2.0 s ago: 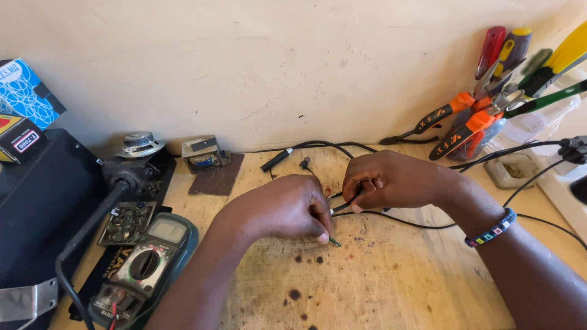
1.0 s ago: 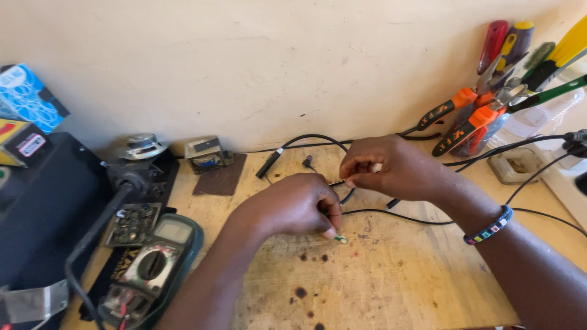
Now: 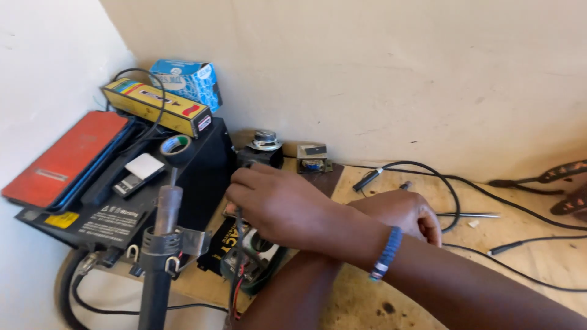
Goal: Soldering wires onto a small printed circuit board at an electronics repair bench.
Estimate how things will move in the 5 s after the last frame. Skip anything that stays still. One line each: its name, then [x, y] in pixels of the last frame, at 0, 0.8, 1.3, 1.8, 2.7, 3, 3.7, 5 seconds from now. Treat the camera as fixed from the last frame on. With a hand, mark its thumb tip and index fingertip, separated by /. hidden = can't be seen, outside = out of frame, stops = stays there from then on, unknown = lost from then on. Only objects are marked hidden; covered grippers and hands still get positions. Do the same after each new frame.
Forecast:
black soldering iron: [244, 179] [339, 156] [346, 158] [345, 155] [346, 155] [353, 149] [416, 130] [347, 153]
left hand: [420, 248]/[419, 236] [304, 188]/[296, 181] [291, 179]/[290, 179] [291, 177]/[289, 177] [291, 175]/[290, 179] [292, 174]/[288, 176] [288, 175]/[288, 180] [295, 195]/[283, 187]
right hand: [240, 201]/[232, 196] [327, 154]/[332, 154] [334, 164]/[336, 161] [336, 157]/[341, 160] [330, 158]/[344, 162] [335, 152]/[349, 152] [420, 133]/[423, 118] [330, 159]/[344, 159]

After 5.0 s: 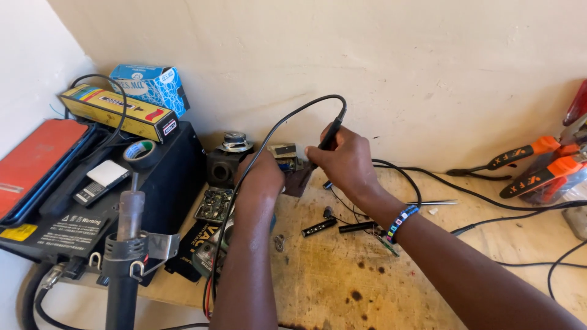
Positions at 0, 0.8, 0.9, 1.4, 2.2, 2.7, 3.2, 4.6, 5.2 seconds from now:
black soldering iron: [325, 145] [330, 140] [329, 137] [335, 144] [322, 145] [374, 133] [370, 135] [455, 171] [459, 181]
left hand: [276, 189]/[266, 182] [277, 185]/[268, 175] [275, 175]/[267, 167] [274, 180]/[270, 176] [271, 176]/[270, 176] [270, 173]/[268, 177] [272, 171]/[269, 175] [384, 228]/[395, 231] [394, 247]/[397, 240]
right hand: [308, 151]/[322, 150] [313, 144]/[324, 146] [312, 147]/[324, 148] [318, 148]/[328, 148] [314, 149]/[323, 150] [365, 123]/[367, 128] [362, 128]/[363, 131] [428, 182]/[442, 182] [433, 192]/[438, 186]

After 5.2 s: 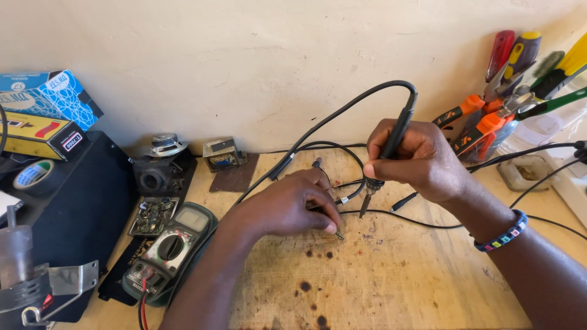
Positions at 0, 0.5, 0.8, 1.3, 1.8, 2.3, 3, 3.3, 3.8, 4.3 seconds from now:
black soldering iron: [388, 153] [382, 166] [374, 181] [383, 171] [382, 160] [407, 160] [422, 142] [423, 134] [385, 151] [368, 183]
small green circuit board: [338, 235] [340, 234] [339, 233] [341, 218] [331, 201] [338, 188] [238, 125] [276, 168] [328, 228] [329, 222]
black neckband earphones: [335, 145] [335, 145] [335, 145] [335, 145] [324, 145] [331, 144] [271, 88] [281, 150] [287, 148] [282, 152]
left hand: [335, 230]/[338, 222] [337, 229]/[341, 224] [334, 227]/[341, 223] [331, 218]/[332, 224] [320, 198]/[311, 213] [330, 187]/[330, 194] [237, 131]/[237, 128] [315, 186]/[311, 194] [322, 219]/[324, 234] [315, 216]/[324, 227]
right hand: [365, 168]/[368, 160] [361, 184]/[362, 176] [350, 195]/[356, 190] [360, 186]/[365, 180] [358, 168]/[367, 167] [380, 152]/[393, 157] [394, 135]/[407, 140] [390, 137]/[405, 150] [361, 161]/[375, 159] [345, 187]/[357, 192]

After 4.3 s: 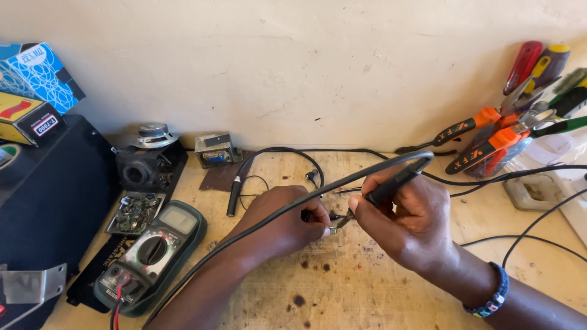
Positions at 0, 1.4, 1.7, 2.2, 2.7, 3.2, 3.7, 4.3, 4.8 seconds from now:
black soldering iron: [381, 192] [381, 212] [378, 213] [377, 215] [376, 215] [374, 216] stops
left hand: [317, 223]/[325, 235] [320, 225]/[328, 231] [323, 229]/[321, 238] [324, 228]/[314, 238] [323, 230]/[312, 238] [322, 230]/[314, 240] [322, 229]/[319, 237] [322, 230]/[317, 237] [322, 230]/[323, 237]
right hand: [355, 195]/[367, 201] [354, 213]/[362, 209] [356, 216]/[361, 213] [349, 217]/[361, 214] [349, 217]/[361, 216] [348, 218]/[361, 219] [347, 218]/[360, 223] [345, 219]/[360, 225] [349, 219]/[360, 221]

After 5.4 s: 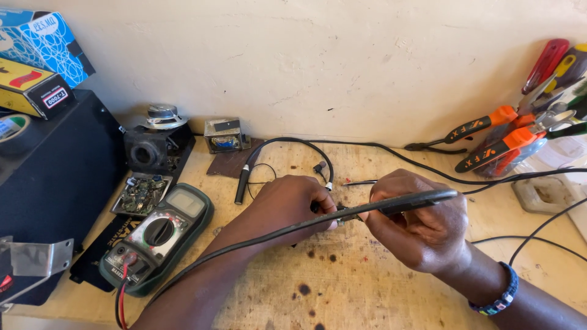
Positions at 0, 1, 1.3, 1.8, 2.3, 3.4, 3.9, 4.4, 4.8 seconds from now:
right hand: [369, 208]/[375, 204] [359, 209]/[373, 217] [358, 210]/[373, 217] [356, 210]/[372, 220] [369, 206]/[376, 207] [358, 210]/[372, 217] [371, 207]/[377, 204] [367, 208]/[375, 210] [364, 208]/[374, 213]

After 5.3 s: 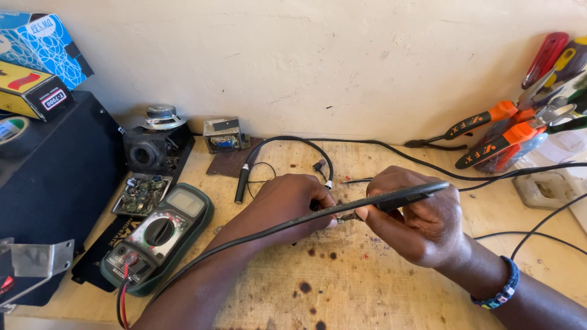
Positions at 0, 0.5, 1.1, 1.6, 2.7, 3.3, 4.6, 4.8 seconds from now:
black soldering iron: [389, 203] [410, 195] [405, 201] [401, 204] [390, 208] [401, 209] [111, 109] [114, 139]
left hand: [332, 218]/[329, 225] [331, 219]/[333, 222] [331, 219]/[334, 222] [327, 219]/[334, 224] [330, 219]/[335, 224] [332, 219]/[337, 223] [341, 224]/[346, 220] [329, 219]/[334, 214]
right hand: [362, 207]/[372, 208] [379, 191]/[393, 188] [375, 197]/[387, 194] [372, 203]/[382, 198] [366, 207]/[372, 205] [365, 210]/[379, 200] [98, 137]/[94, 115] [116, 154]/[104, 136]

